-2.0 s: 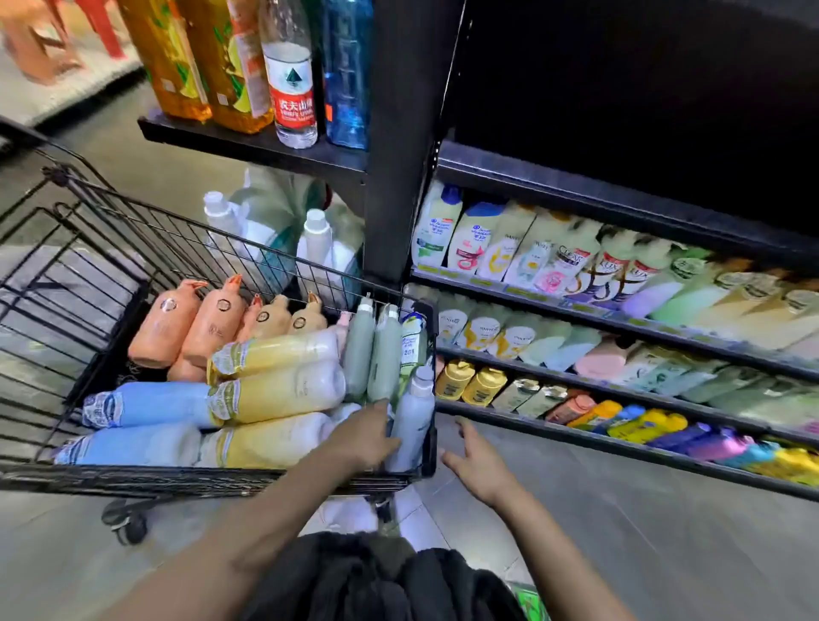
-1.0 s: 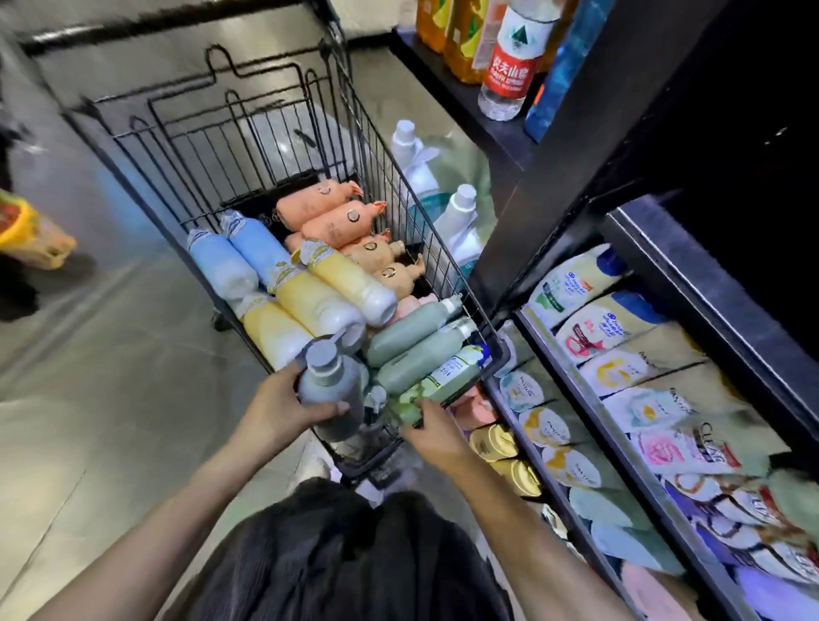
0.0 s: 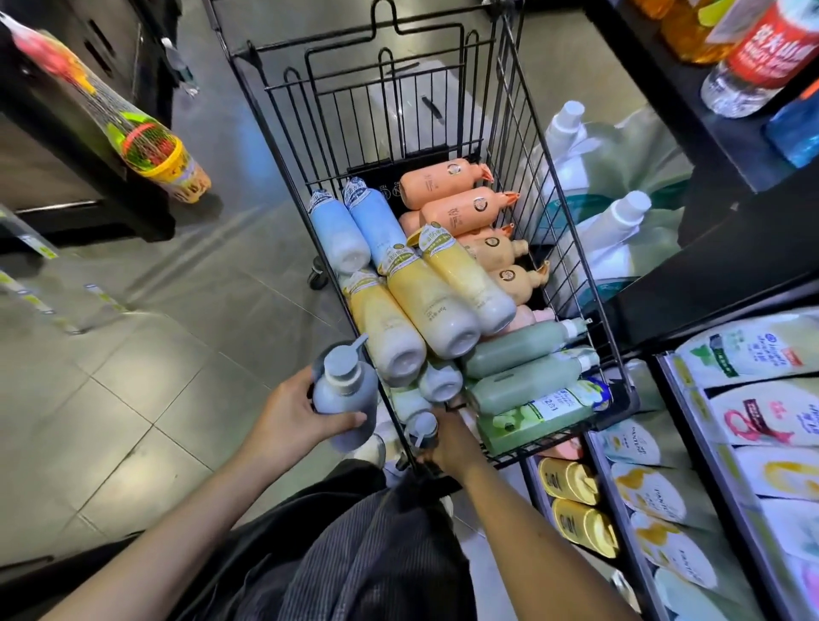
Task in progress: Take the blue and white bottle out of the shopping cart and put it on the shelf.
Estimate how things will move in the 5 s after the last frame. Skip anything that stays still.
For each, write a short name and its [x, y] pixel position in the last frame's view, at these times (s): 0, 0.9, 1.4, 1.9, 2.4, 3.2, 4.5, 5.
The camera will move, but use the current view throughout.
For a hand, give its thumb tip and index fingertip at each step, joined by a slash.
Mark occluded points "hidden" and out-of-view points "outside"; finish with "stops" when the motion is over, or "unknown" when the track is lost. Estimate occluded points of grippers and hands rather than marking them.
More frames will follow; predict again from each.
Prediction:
pale blue pump bottle: [346, 397] [522, 328] outside outside outside hidden outside outside
pale blue pump bottle: [421, 433] [690, 390] outside outside outside outside hidden hidden
left hand: [373, 421]/[351, 372] [545, 279]/[531, 276] outside outside outside outside outside [594, 466]/[605, 391]
right hand: [421, 448]/[422, 430] [690, 358]/[687, 334] outside outside outside outside outside outside

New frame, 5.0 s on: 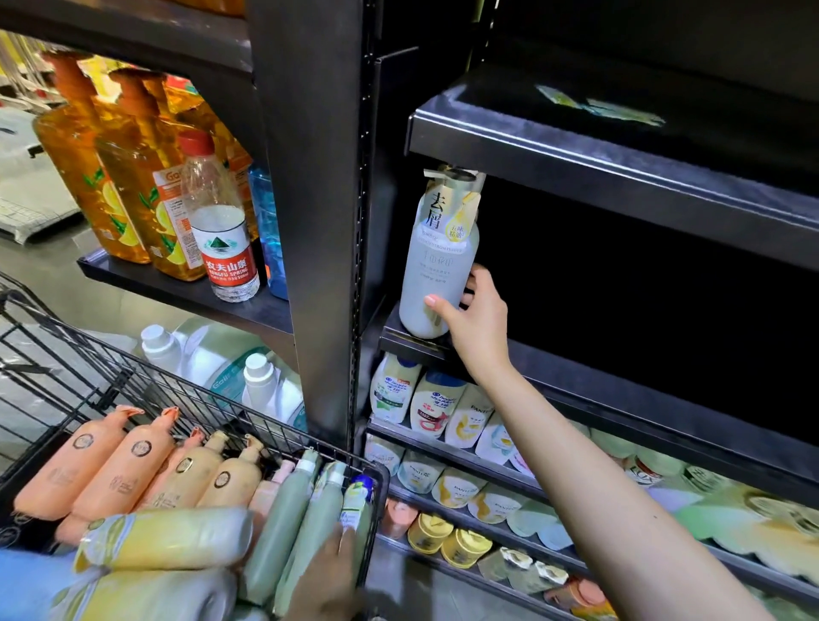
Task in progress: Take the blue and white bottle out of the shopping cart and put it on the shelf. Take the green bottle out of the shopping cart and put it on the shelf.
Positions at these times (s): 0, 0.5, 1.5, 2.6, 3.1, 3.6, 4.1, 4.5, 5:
sage green pump bottle: [311, 538] [311, 538] [307, 513] [180, 540] [160, 568] [247, 557] [464, 413] [542, 308] [526, 290]
sage green pump bottle: [280, 530] [280, 530] [280, 530] [292, 498] [291, 508] [365, 523] [534, 419] [605, 323] [579, 308]
left hand: [389, 563]/[352, 498] outside/[343, 592] [333, 530]/[311, 501] [175, 532]/[211, 518] [180, 553]/[212, 545] [264, 519]/[280, 505] [451, 389]/[451, 366] [535, 307]/[519, 271] [522, 313]/[503, 271]
right hand: [427, 297]/[457, 268] [420, 297]/[444, 277] [409, 595]/[405, 556] [268, 511]/[297, 518] [261, 523]/[290, 507] [363, 516]/[358, 496] [535, 406]/[510, 384] [606, 309]/[585, 299] [562, 325]/[556, 309]

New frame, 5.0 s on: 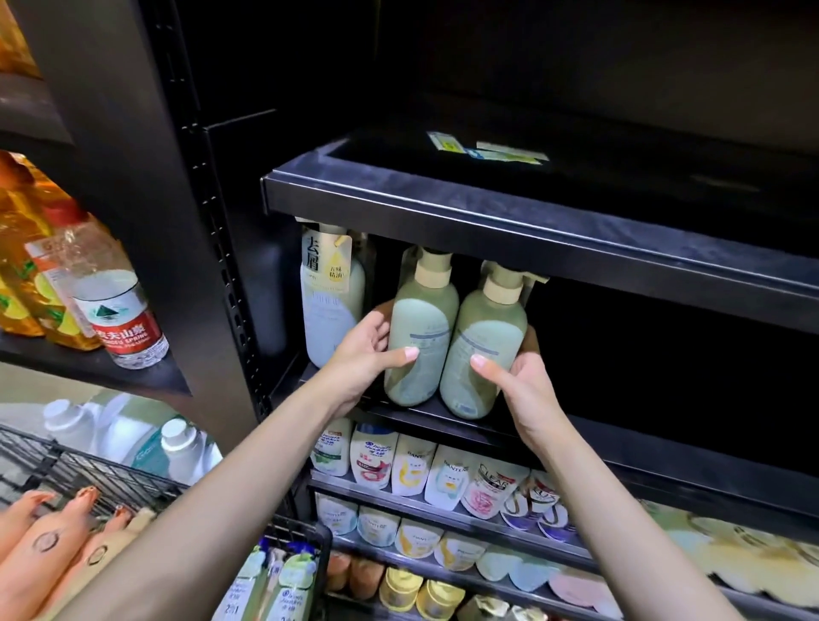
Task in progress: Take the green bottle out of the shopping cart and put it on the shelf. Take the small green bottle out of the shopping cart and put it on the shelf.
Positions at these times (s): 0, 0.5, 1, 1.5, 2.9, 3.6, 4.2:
sage green pump bottle: [484, 346] [504, 348] [521, 355] [524, 359] [409, 317] [405, 309] [401, 319]
left hand: [424, 358]/[410, 314] [460, 356]/[426, 326] [459, 362]/[412, 329] [449, 370]/[405, 345] [343, 405]/[318, 372] [339, 417]/[320, 372] [280, 516]/[271, 465]
right hand: [468, 366]/[469, 346] [478, 352]/[488, 348] [495, 363]/[519, 357] [489, 399]/[532, 354] [366, 341]/[421, 341] [381, 362]/[403, 352] [363, 451]/[409, 399]

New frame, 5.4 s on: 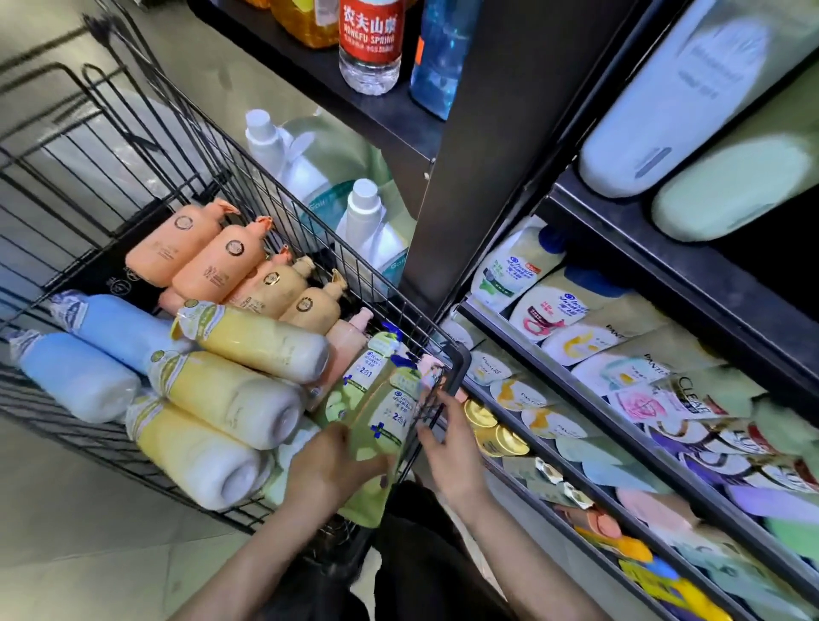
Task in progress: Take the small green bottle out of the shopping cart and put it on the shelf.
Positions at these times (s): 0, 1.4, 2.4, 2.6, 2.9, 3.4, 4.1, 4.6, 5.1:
green Head & Shoulders bottle: [381, 442] [303, 508] outside outside outside outside outside outside hidden
green Head & Shoulders bottle: [357, 382] [403, 409] outside outside outside outside outside outside outside
left hand: [396, 452]/[352, 450] [326, 504]/[307, 511] outside outside [811, 275]/[802, 231] outside/[810, 193] [782, 256]/[772, 230] [764, 323]/[678, 250] [732, 309]/[686, 241]
right hand: [419, 423]/[431, 391] [390, 394]/[406, 385] outside outside outside outside outside [817, 290]/outside [814, 257]/outside

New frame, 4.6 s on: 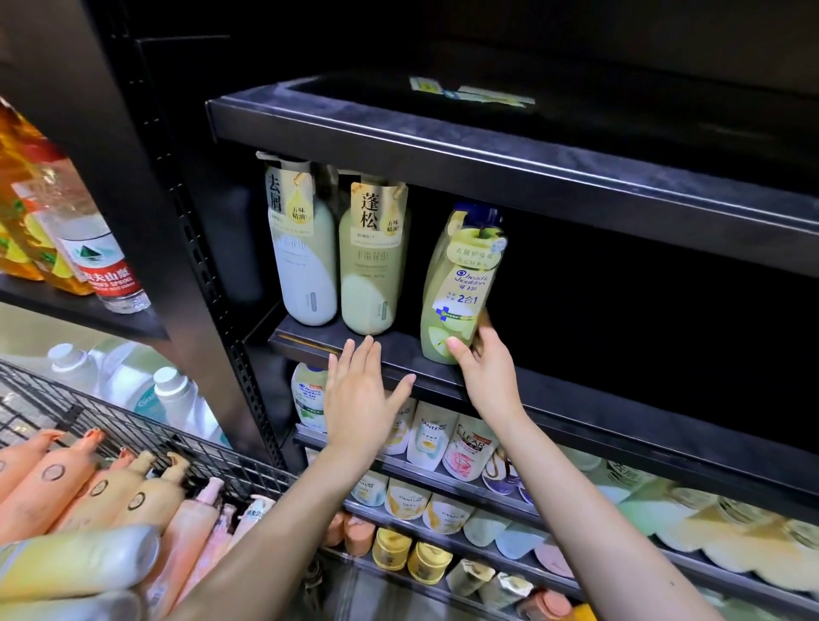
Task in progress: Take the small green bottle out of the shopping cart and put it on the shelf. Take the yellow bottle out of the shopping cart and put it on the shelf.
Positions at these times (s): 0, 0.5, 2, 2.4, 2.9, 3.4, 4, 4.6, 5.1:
green Head & Shoulders bottle: [458, 294] [442, 276] [436, 278] stops
yellow pump bottle: [77, 562] [77, 562] [77, 562] [77, 562] [69, 553] [63, 571] outside outside outside
yellow pump bottle: [70, 609] [70, 609] [70, 609] [70, 609] [70, 609] [70, 609] outside [120, 610] [395, 546]
left hand: [412, 372]/[373, 341] [408, 369]/[372, 335] [258, 494]/[241, 447] outside outside outside outside outside [188, 618]/[232, 579]
right hand: [447, 338]/[453, 324] [434, 320]/[443, 304] [339, 454]/[348, 408] outside/[127, 588] [47, 591]/[88, 533] outside/[42, 555] outside/[12, 617] outside outside/[361, 537]

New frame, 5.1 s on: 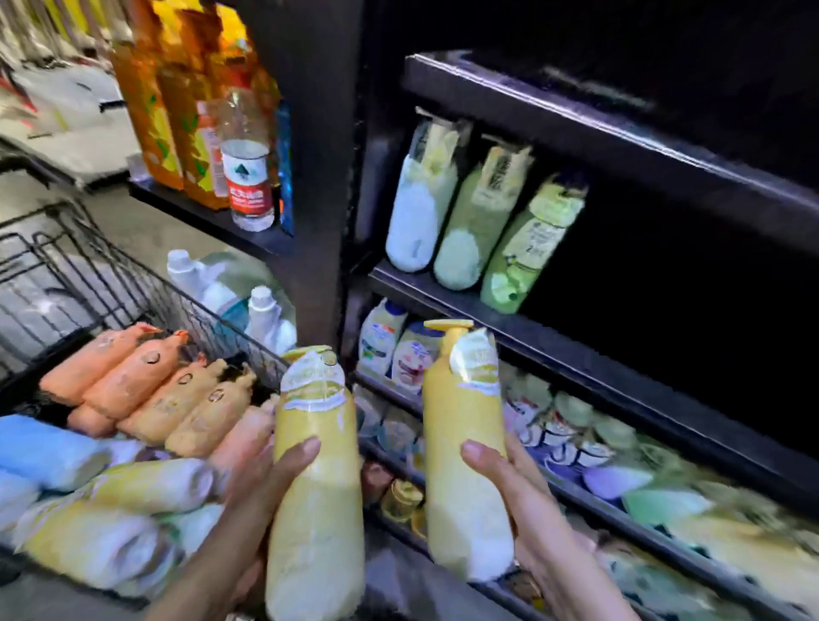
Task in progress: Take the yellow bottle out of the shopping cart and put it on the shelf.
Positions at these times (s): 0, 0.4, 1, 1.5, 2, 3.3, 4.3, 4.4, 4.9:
yellow pump bottle: [315, 493] [556, 395] [620, 302] [604, 287] [587, 267] hidden hidden hidden hidden
yellow pump bottle: [466, 455] [653, 363] [676, 330] [665, 320] [638, 292] hidden hidden hidden hidden
yellow pump bottle: [151, 487] [151, 487] [151, 487] [151, 487] [151, 487] [151, 487] [161, 474] [162, 463] outside
left hand: [329, 450]/[342, 443] [591, 389]/[540, 353] [646, 323]/[601, 281] [612, 347]/[565, 298] [577, 307]/[553, 295] outside [44, 577]/[21, 562] [79, 537]/[62, 533] outside
right hand: [460, 474]/[451, 433] [657, 383]/[651, 343] [665, 355]/[682, 320] [645, 355]/[685, 327] [624, 320]/[669, 293] [294, 544]/[287, 515] [165, 491]/[180, 463] [166, 484]/[183, 464] [62, 488]/[92, 497]

